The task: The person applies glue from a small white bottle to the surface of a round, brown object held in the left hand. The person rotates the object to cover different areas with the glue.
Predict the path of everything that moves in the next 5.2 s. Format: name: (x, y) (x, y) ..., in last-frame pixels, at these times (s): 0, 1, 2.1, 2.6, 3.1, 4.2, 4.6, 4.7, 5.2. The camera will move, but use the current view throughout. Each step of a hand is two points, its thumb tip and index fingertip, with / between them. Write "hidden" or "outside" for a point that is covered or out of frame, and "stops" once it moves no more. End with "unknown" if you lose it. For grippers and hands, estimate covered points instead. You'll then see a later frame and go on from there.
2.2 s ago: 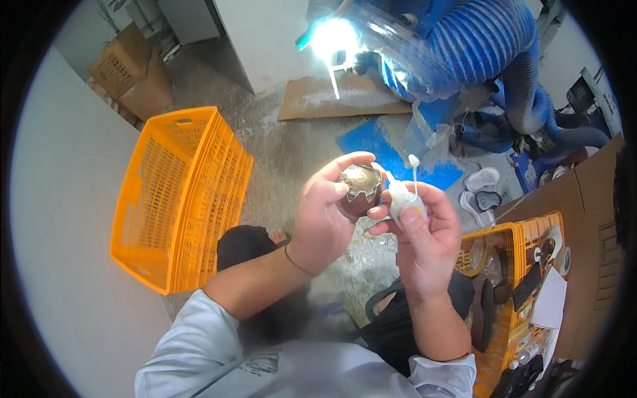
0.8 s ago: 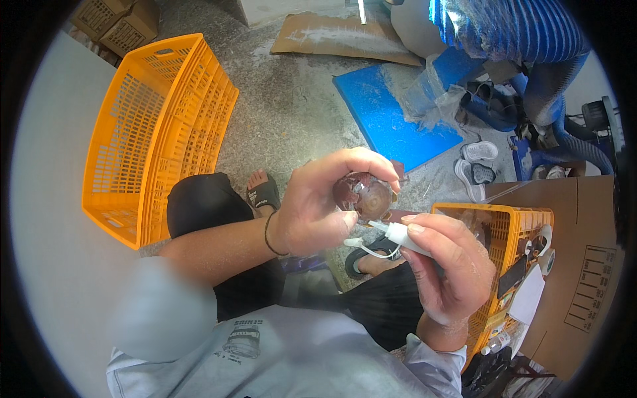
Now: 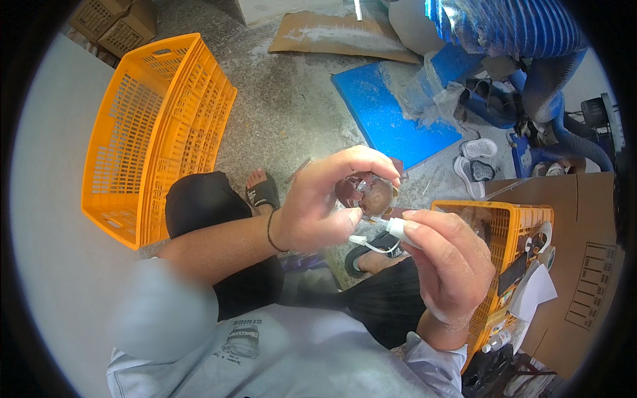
round brown cup with jagged metallic rim: (365, 194) (368, 195) (367, 197) (368, 199) (371, 179) (381, 116) (378, 119) stops
small white glue bottle: (408, 232) (409, 231) (411, 233) (411, 231) (449, 213) (432, 152) (434, 154) stops
left hand: (348, 216)/(388, 174) (352, 219)/(391, 177) (354, 219)/(390, 175) (359, 222)/(391, 179) (364, 201)/(391, 151) (371, 137)/(371, 77) (369, 142)/(376, 81) (369, 144)/(377, 82) (375, 153)/(375, 79)
right hand: (407, 244)/(411, 221) (413, 247)/(411, 220) (404, 240)/(416, 224) (404, 239)/(417, 224) (433, 226)/(439, 192) (408, 138)/(396, 130) (402, 145)/(388, 117) stops

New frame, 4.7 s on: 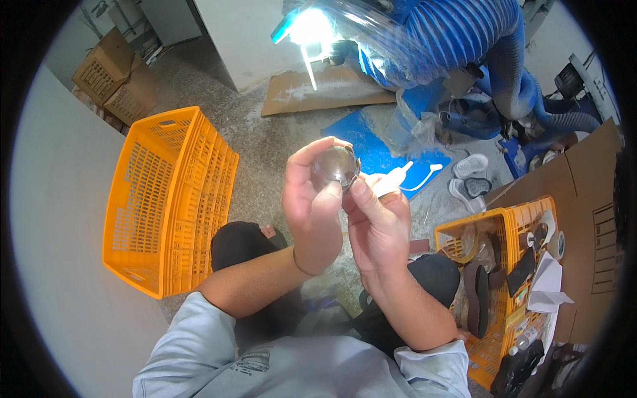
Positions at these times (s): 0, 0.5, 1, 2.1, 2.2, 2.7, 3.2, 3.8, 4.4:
round brown cup with jagged metallic rim: (335, 168) (333, 170) (332, 174) (330, 183) (332, 184) (335, 180) (334, 179) (338, 176) (355, 182)
small white glue bottle: (387, 183) (389, 185) (394, 188) (390, 195) (392, 196) (392, 193) (392, 190) (394, 189) (411, 221)
left hand: (333, 188)/(328, 141) (333, 194)/(327, 139) (333, 198)/(327, 143) (331, 200)/(330, 158) (330, 203)/(332, 159) (329, 200)/(338, 155) (330, 195)/(338, 155) (339, 190)/(344, 151) (347, 221)/(354, 145)
right hand: (355, 184)/(346, 164) (352, 186)/(344, 165) (352, 191)/(350, 188) (347, 200)/(356, 205) (347, 202)/(358, 207) (350, 197)/(359, 196) (350, 194)/(360, 198) (352, 192)/(349, 171) (358, 215)/(380, 217)

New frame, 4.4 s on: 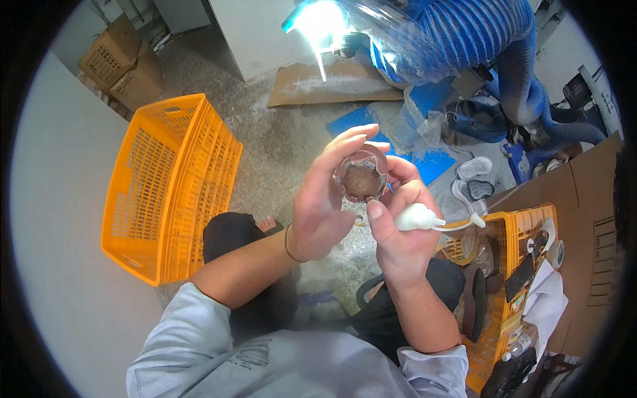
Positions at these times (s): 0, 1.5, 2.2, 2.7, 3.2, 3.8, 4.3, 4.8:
round brown cup with jagged metallic rim: (360, 175) (355, 175) (352, 178) (363, 162) (355, 154) (367, 179) (375, 203) (370, 211)
small white glue bottle: (415, 218) (409, 215) (405, 217) (413, 183) (421, 184) (415, 206) (412, 224) (396, 236)
left hand: (350, 215)/(362, 137) (349, 203)/(358, 141) (349, 200)/(358, 143) (366, 191)/(361, 134) (363, 174)/(348, 127) (359, 183)/(376, 154) (373, 232)/(379, 175) (363, 238)/(375, 184)
right hand: (362, 209)/(384, 212) (357, 204)/(380, 211) (354, 204)/(377, 208) (384, 179)/(373, 160) (390, 183)/(388, 183) (408, 213)/(405, 193) (404, 236)/(415, 210) (397, 244)/(402, 227)

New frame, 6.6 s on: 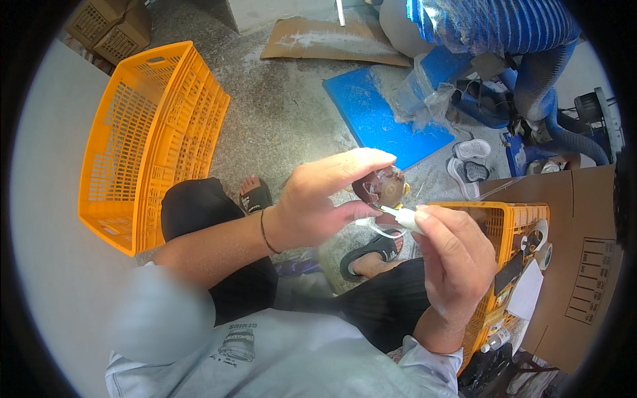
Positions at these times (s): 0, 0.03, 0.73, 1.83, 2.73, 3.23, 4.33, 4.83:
round brown cup with jagged metallic rim: (380, 187) (380, 187) (380, 187) (397, 158) (418, 149) (405, 145) (371, 140) (346, 189)
small white glue bottle: (413, 221) (413, 221) (415, 221) (457, 188) (480, 187) (471, 183) (421, 170) (403, 235)
left hand: (369, 216)/(393, 159) (369, 217)/(394, 160) (370, 219)/(393, 161) (388, 181)/(385, 88) (412, 177)/(406, 86) (386, 156)/(405, 86) (344, 140)/(386, 107) (325, 211)/(367, 167)
right hand: (414, 230)/(423, 214) (414, 230)/(423, 214) (418, 230)/(426, 214) (473, 199)/(462, 156) (497, 207)/(484, 148) (490, 204)/(479, 146) (425, 175)/(425, 142) (394, 246)/(410, 222)

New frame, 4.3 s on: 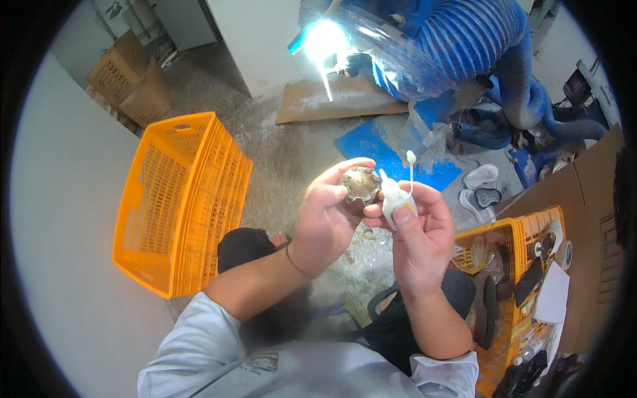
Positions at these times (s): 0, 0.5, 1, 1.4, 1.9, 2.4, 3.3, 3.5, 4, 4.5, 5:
round brown cup with jagged metallic rim: (359, 188) (349, 228) (349, 232) (350, 232) (354, 232) stops
small white glue bottle: (398, 203) (393, 255) (380, 255) (380, 254) (382, 253) (383, 252) (385, 251) (385, 252) (382, 255) (387, 251) (392, 249)
left hand: (338, 191)/(368, 161) (335, 247)/(362, 209) (339, 252)/(365, 212) (338, 253)/(366, 212) (342, 252)/(369, 212) (346, 248)/(369, 211) (345, 253)/(371, 213) (346, 253)/(371, 211) (349, 248)/(372, 213) (348, 244)/(370, 209) (350, 242)/(372, 205)
right hand: (400, 206)/(400, 182) (389, 265)/(394, 243) (383, 265)/(384, 245) (385, 265)/(384, 244) (385, 262)/(387, 245) (386, 262)/(388, 245) (387, 259)/(390, 243) (389, 260)/(390, 244) (385, 262)/(387, 246) (391, 260)/(392, 245) (394, 257)/(401, 237)

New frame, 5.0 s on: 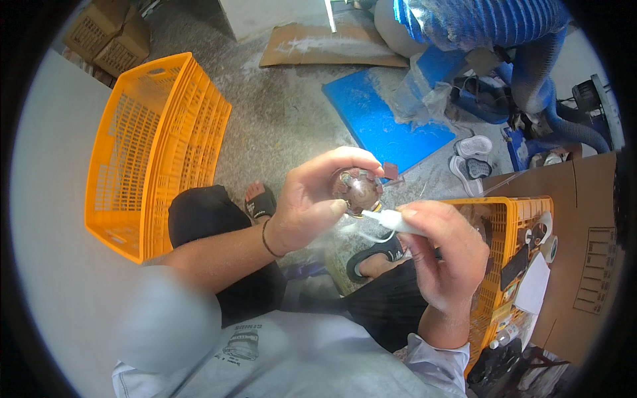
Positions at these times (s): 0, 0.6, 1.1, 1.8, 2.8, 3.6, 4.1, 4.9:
round brown cup with jagged metallic rim: (356, 191) (354, 123) (356, 115) (351, 114) (348, 114) (350, 131) stops
small white glue bottle: (399, 222) (421, 171) (416, 155) (416, 152) (418, 149) (417, 169) (420, 157) (424, 157)
left hand: (348, 209)/(375, 162) (344, 132)/(357, 89) (345, 128)/(350, 79) (340, 128)/(338, 79) (338, 138)/(337, 79) (346, 153)/(359, 97) stops
right hand: (400, 232)/(413, 209) (383, 155)/(389, 170) (381, 139)/(368, 126) (381, 131)/(371, 138) (375, 134)/(357, 111) (364, 158)/(371, 163) (376, 151)/(376, 141) (382, 154)/(382, 145)

